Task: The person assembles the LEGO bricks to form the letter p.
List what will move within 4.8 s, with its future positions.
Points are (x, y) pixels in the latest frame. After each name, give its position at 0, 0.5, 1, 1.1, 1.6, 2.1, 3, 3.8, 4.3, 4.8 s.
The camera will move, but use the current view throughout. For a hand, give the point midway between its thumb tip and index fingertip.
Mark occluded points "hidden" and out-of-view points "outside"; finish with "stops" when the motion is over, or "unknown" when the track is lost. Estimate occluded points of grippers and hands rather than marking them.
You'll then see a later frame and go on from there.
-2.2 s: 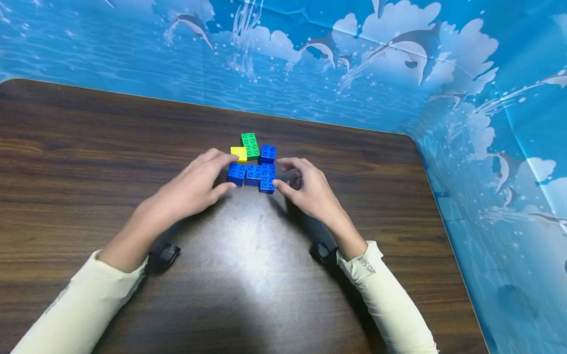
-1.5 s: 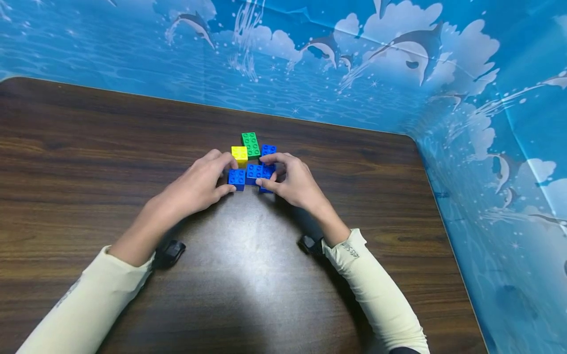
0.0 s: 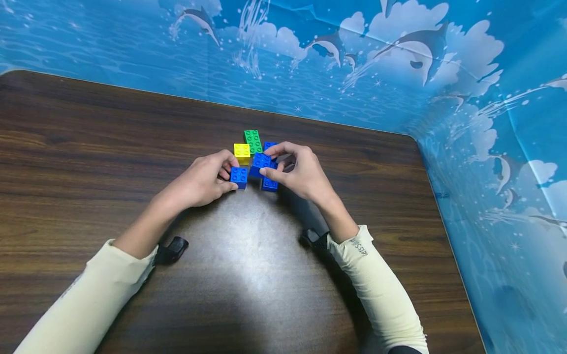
blue square brick: (260, 165) (255, 162) (243, 165) (242, 166) stops
right hand: (258, 164) (252, 161) (240, 163) (238, 164) (236, 164) (237, 165) (236, 168) (237, 169) (237, 169) (265, 167)

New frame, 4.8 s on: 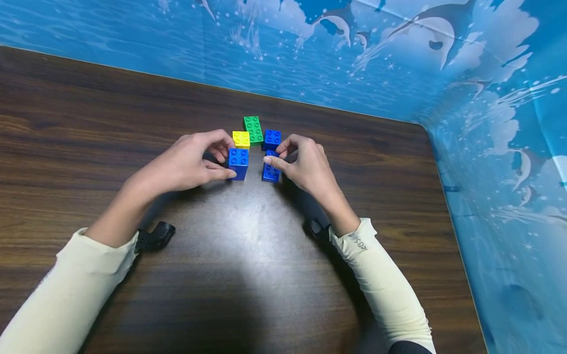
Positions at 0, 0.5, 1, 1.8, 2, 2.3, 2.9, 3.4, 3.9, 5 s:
long blue brick: (271, 169) (272, 165) (270, 163) (281, 157) (280, 154) (273, 151) (255, 149) (249, 151) stops
right hand: (265, 158) (267, 167) (271, 171) (283, 162) (281, 158) (276, 154) (259, 153) (253, 154) (250, 154) (248, 154)

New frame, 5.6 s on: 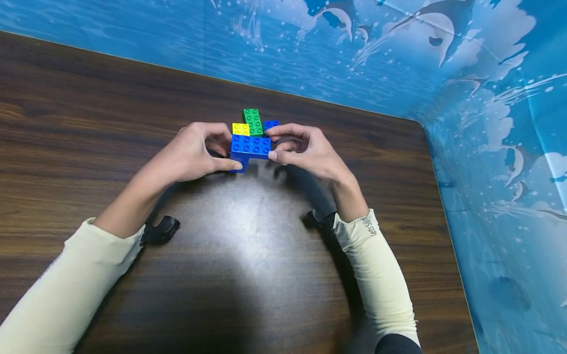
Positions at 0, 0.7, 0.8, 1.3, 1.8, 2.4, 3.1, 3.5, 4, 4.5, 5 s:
blue square brick: (272, 127) (272, 127) (272, 127) (272, 130) (281, 133) (283, 129) (270, 122) (258, 124) (244, 131) (240, 134) (240, 136)
left hand: (232, 158) (233, 159) (233, 158) (232, 157) (226, 153) (234, 144) (231, 150) stops
right hand: (265, 144) (272, 130) (272, 130) (268, 131) (279, 132) (279, 127) (270, 122) (260, 122) (247, 129) (244, 133) (242, 136)

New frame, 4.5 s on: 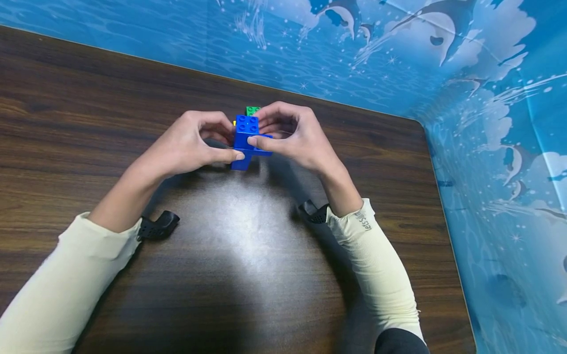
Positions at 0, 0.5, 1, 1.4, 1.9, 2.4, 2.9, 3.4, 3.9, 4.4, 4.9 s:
blue square brick: (246, 130) (246, 131) (246, 132) (246, 133) (241, 140) stops
yellow square brick: (234, 123) (234, 123) (234, 123) (234, 123) (234, 123) (234, 123) (234, 123) (249, 120) (260, 118) (273, 119) (277, 132)
right hand: (247, 130) (245, 133) (246, 137) (247, 135) (266, 116) (255, 120) (243, 124) (239, 128) (253, 121) (267, 118) (272, 128)

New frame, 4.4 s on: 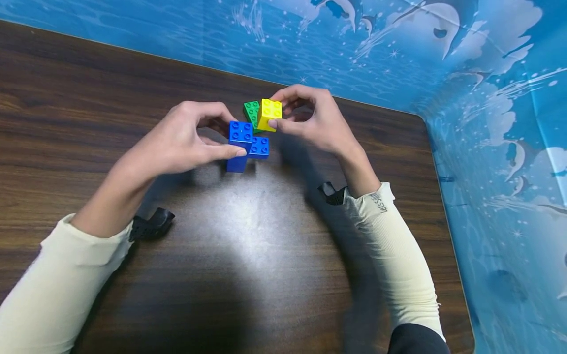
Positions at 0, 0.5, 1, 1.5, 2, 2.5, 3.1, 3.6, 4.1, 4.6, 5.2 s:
yellow square brick: (270, 114) (274, 126) (273, 137) (273, 141) (272, 141) (273, 140) (267, 138) (268, 139) (268, 138) (272, 142) (274, 144)
long green brick: (252, 114) (252, 114) (252, 114) (252, 114) (252, 114) (252, 114) (252, 114) (252, 113) (252, 114) (262, 119) (271, 106)
right hand: (266, 113) (271, 124) (271, 137) (271, 140) (269, 141) (277, 127) (263, 117) (254, 121) (254, 121) (266, 124) (274, 111)

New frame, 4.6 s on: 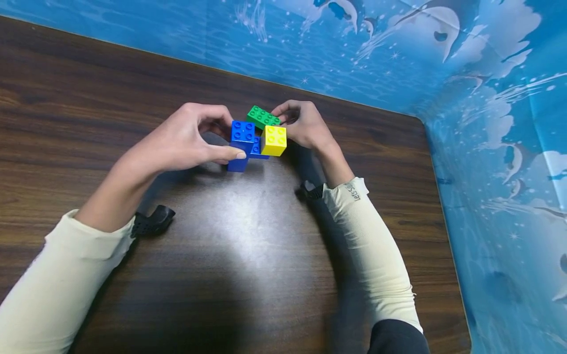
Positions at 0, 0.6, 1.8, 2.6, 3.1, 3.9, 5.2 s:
blue square brick: (238, 162) (239, 162) (238, 161) (237, 161) (238, 161) (237, 162) (244, 152)
blue square brick: (243, 136) (243, 136) (241, 142) (241, 143) (241, 144) (241, 145) (251, 118)
yellow square brick: (275, 141) (274, 141) (274, 146) (273, 146) (273, 146) (274, 144) (279, 124)
long green brick: (264, 118) (272, 105) (256, 125) (255, 126) (254, 127) (255, 126) (264, 100)
right hand: (268, 123) (275, 111) (263, 129) (262, 131) (262, 135) (264, 132) (270, 103)

